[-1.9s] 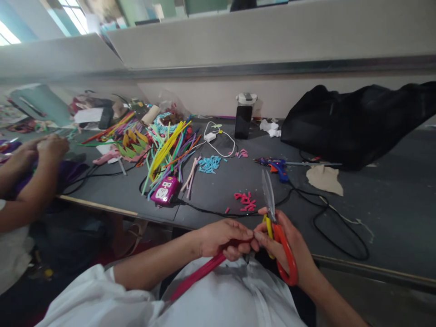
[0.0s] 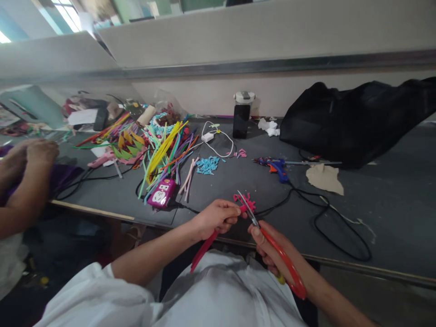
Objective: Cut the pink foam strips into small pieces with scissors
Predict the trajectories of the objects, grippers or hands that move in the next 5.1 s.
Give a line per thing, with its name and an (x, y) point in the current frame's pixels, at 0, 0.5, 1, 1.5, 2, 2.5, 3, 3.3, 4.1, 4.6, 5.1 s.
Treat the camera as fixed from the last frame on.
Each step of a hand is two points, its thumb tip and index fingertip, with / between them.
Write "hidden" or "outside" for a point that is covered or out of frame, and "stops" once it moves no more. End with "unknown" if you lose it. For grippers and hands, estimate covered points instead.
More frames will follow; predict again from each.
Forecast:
scissors with red and yellow handles: hidden (266, 230) (264, 229) (277, 226) (279, 238) (278, 228) (272, 250) (271, 249) (270, 245) (266, 233) (267, 231)
bundle of pink strips: (214, 237) (213, 228) (211, 228) (211, 244) (216, 265) (218, 256) (217, 242) (218, 243) (218, 240) (218, 233) (218, 230)
left hand: (246, 211)/(246, 219) (242, 206)/(241, 211) (240, 206)/(240, 210) (250, 219)/(247, 228) (255, 248)/(257, 261) (259, 236)/(256, 249) (247, 212)/(247, 220) (249, 213)/(249, 222) (249, 211)/(248, 222) (248, 205)/(247, 212) (248, 204)/(246, 212)

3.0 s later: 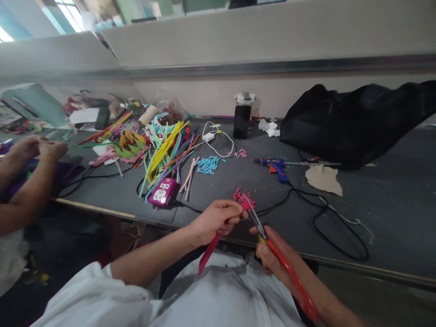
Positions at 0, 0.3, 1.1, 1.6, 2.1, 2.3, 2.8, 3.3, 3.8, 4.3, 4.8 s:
scissors with red and yellow handles: (271, 247) (270, 246) (269, 242) (266, 231) (267, 230) (265, 228) (274, 235) (278, 242) (277, 253) (268, 252) (267, 244)
bundle of pink strips: (217, 239) (218, 240) (218, 238) (218, 231) (218, 228) (218, 227) (218, 257) (217, 263) (212, 242) (218, 243) (220, 235)
left hand: (246, 210)/(247, 218) (249, 211)/(248, 221) (248, 209)/(248, 220) (248, 203)/(247, 211) (247, 203)/(246, 210) (246, 201)/(244, 209) (256, 234)/(251, 247) (257, 249)/(255, 264) (245, 211)/(241, 221) (252, 214)/(248, 224) (253, 208)/(247, 218)
right hand: (256, 242)/(252, 234) (253, 239)/(249, 235) (252, 228)/(249, 236) (247, 215)/(250, 226) (246, 216)/(252, 225) (247, 215)/(254, 225) (255, 236)/(257, 214) (258, 242)/(259, 224) (261, 242)/(256, 232) (251, 242)/(251, 242) (248, 232)/(251, 240)

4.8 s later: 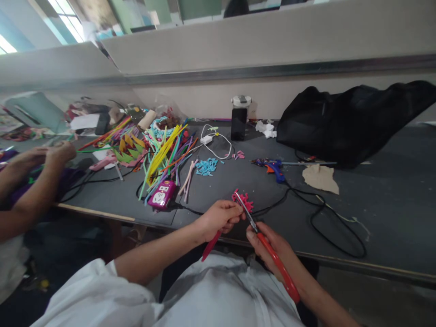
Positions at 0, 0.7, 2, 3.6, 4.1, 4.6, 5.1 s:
scissors with red and yellow handles: (264, 243) (266, 229) (275, 244) (266, 248) (267, 241) (266, 232) (264, 225)
bundle of pink strips: (218, 235) (219, 227) (214, 268) (217, 240) (219, 234) (219, 226) (220, 221)
left hand: (249, 208)/(245, 218) (249, 202)/(246, 210) (257, 244)/(253, 261) (251, 210)/(245, 221) (252, 205)/(246, 216) (250, 201)/(245, 210) (249, 200)/(244, 207)
right hand: (245, 232)/(248, 239) (246, 215)/(250, 222) (255, 243)/(254, 226) (248, 237)/(246, 236) (249, 227)/(250, 237) unknown

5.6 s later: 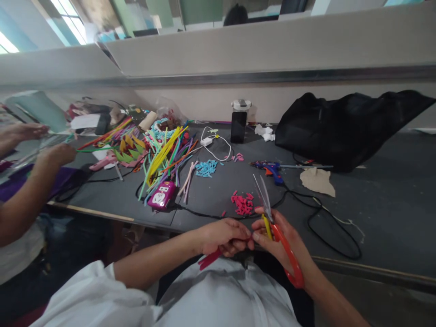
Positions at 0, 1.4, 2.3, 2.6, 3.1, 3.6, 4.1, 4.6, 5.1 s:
scissors with red and yellow handles: (275, 233) (276, 250) (268, 245) (267, 243) (263, 229) (263, 227) (278, 234) (273, 244) (286, 236)
bundle of pink strips: (217, 254) (218, 238) (221, 236) (220, 235) (219, 226) (219, 222) (218, 244) (219, 258) (233, 229)
left hand: (257, 235)/(251, 247) (248, 210)/(244, 221) (252, 209)/(249, 220) (252, 209)/(249, 219) (247, 201)/(244, 210) (246, 202)/(243, 209) (253, 226)/(247, 238) (260, 243)/(255, 257) (255, 219)/(248, 231)
right hand: (256, 233)/(258, 212) (262, 234)/(255, 230) (253, 233)/(247, 231) (251, 230)/(247, 234) (244, 213)/(248, 226) (244, 211)/(245, 222) (255, 235)/(258, 213) (258, 244)/(253, 226) (265, 231)/(265, 215)

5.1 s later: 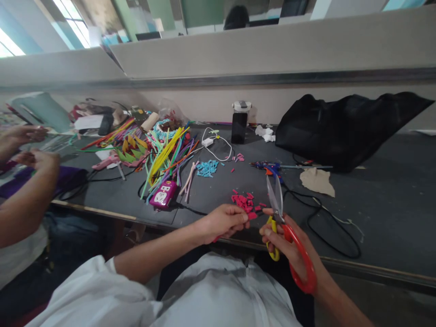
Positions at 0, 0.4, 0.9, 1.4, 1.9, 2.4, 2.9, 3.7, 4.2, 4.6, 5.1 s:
scissors with red and yellow handles: (285, 233) (269, 248) (267, 248) (264, 245) (265, 228) (271, 223) (267, 241) (280, 244) (268, 254) (264, 249) (263, 245)
bundle of pink strips: (234, 226) (229, 228) (228, 228) (227, 226) (226, 215) (227, 209) (226, 249) (245, 218) (242, 217) stops
left hand: (255, 216)/(248, 228) (254, 208)/(249, 220) (254, 209)/(249, 220) (253, 207)/(247, 219) (254, 198)/(248, 209) (250, 197)/(244, 206) (259, 235)/(254, 251) (250, 219)/(245, 230) (250, 214)/(247, 224) (250, 211)/(246, 222) (254, 209)/(247, 221)
right hand: (265, 228)/(265, 213) (252, 242)/(250, 236) (250, 240)/(249, 235) (248, 235)/(248, 237) (247, 219)/(253, 228) (253, 216)/(256, 218) (258, 238)/(252, 219) (264, 234)/(260, 223) (251, 244)/(246, 238) (249, 240)/(244, 236) (247, 234)/(245, 237)

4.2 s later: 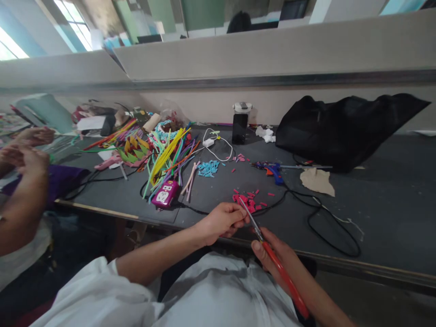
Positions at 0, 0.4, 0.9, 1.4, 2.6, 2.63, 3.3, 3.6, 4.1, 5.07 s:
scissors with red and yellow handles: (269, 251) (265, 246) (264, 242) (265, 231) (270, 246) (270, 246) (270, 254) (275, 242) (271, 250) (265, 245)
bundle of pink strips: (243, 215) (242, 215) (242, 213) (242, 208) (249, 240) (250, 240) (250, 247) (253, 243) (247, 211) (245, 213)
left hand: (251, 212)/(248, 222) (252, 209)/(248, 220) (255, 207)/(249, 219) (252, 203)/(246, 211) (261, 243)/(250, 245) (261, 244)/(250, 246) (260, 252)/(258, 257) (256, 243)/(250, 255) (248, 212)/(244, 222) (248, 212)/(248, 219)
right hand: (252, 241)/(248, 236) (250, 237)/(245, 234) (249, 232)/(246, 235) (246, 220)/(251, 231) (258, 241)/(252, 221) (258, 242)/(252, 222) (257, 249)/(249, 235) (260, 240)/(255, 224) (254, 241)/(251, 230) (249, 233)/(243, 228)

